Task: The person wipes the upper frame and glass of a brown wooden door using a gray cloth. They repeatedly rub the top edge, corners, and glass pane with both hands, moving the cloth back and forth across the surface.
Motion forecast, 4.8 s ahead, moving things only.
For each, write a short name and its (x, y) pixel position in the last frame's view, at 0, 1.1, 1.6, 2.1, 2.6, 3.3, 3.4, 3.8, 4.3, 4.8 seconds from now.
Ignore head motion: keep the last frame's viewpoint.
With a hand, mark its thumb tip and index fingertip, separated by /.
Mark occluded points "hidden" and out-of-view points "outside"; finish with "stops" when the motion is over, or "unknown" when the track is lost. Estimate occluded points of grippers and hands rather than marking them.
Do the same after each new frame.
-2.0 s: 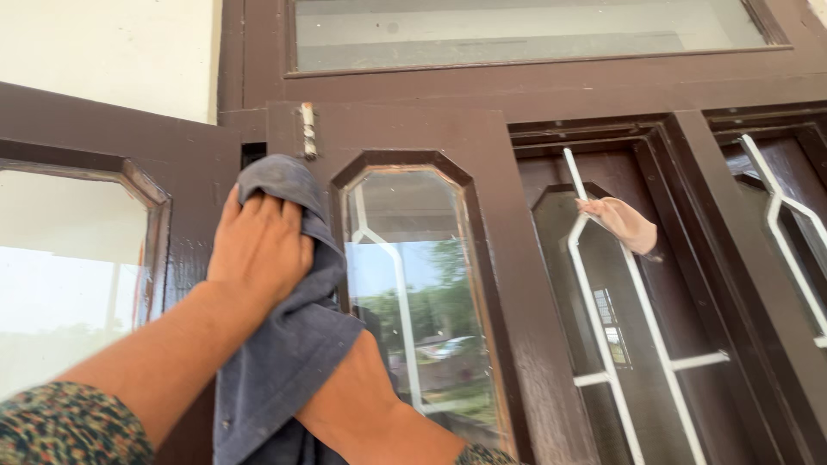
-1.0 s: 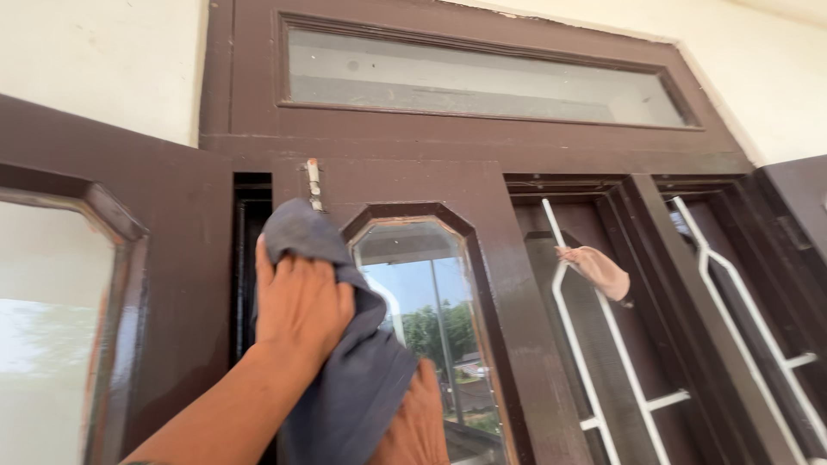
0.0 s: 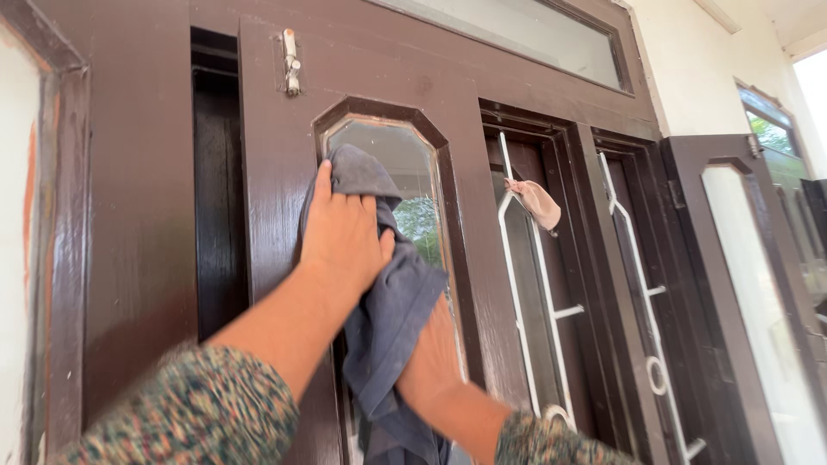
gray cloth: (388, 294) (407, 196) (443, 198) (414, 168) (400, 160) (356, 172) (351, 181) (342, 208) (303, 230) (297, 197)
left hand: (393, 231)/(361, 178) (398, 159)/(374, 111) (463, 160)/(450, 128) (350, 172)/(363, 131) (335, 168)/(324, 97) (315, 171)/(262, 106) (311, 174)/(266, 113) (297, 208)/(272, 150) (276, 261)/(247, 188) (265, 268)/(254, 220)
right hand: (379, 331)/(391, 280) (415, 264)/(428, 201) (497, 197)/(492, 206) (433, 141)/(449, 134) (363, 63)/(373, 41) (312, 76)/(289, 36) (309, 80)/(288, 46) (303, 137)/(277, 103) (298, 144)/(284, 111) (241, 116)/(256, 62)

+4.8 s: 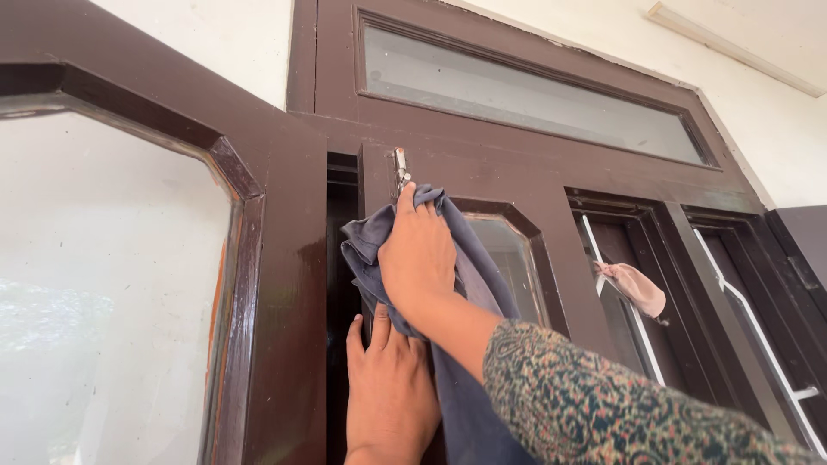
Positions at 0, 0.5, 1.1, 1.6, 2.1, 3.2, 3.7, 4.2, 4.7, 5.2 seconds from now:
gray cloth: (452, 297) (445, 308) (429, 257) (443, 253) (425, 317) (479, 300) (483, 286) (494, 298) (515, 287) (507, 268)
left hand: (428, 369)/(412, 321) (449, 355)/(422, 319) (423, 356)/(417, 316) (424, 357)/(424, 319) (440, 428)/(419, 365) (476, 310)/(441, 242) (480, 308)/(449, 240) (489, 314)/(458, 252) (469, 295)/(459, 231) (455, 245)/(452, 182)
right hand: (402, 230)/(414, 186) (379, 242)/(373, 205) (352, 199)/(355, 135) (364, 200)/(364, 160) (358, 253)/(362, 197) (454, 254)/(438, 217) (469, 243)/(481, 200) (498, 259)/(512, 238) (547, 238)/(551, 241) (529, 223)/(561, 196)

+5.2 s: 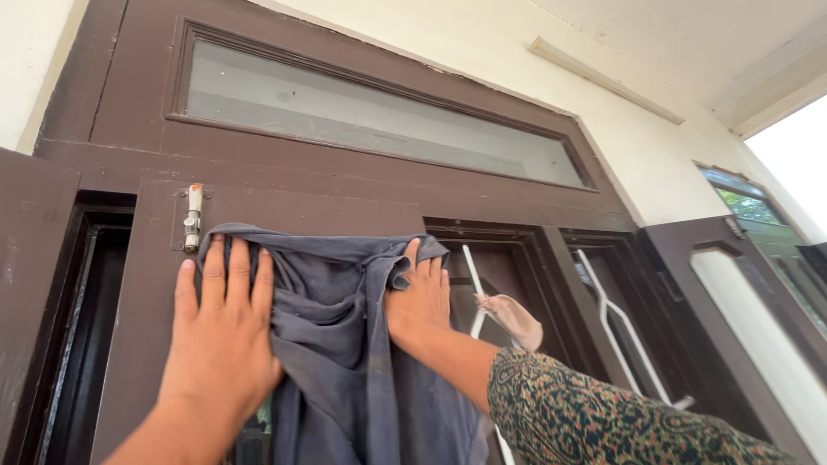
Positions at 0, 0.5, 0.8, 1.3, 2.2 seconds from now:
gray cloth: (355, 342) (365, 326) (373, 336) (364, 359) (397, 408)
left hand: (272, 329)/(256, 247) (300, 330)/(274, 266) (301, 330)/(280, 263) (288, 354)/(274, 278) (345, 343)/(284, 240)
right hand: (387, 278)/(421, 241) (390, 218)/(403, 187) (368, 229)/(377, 188) (376, 276)/(378, 229) (453, 262)/(443, 241)

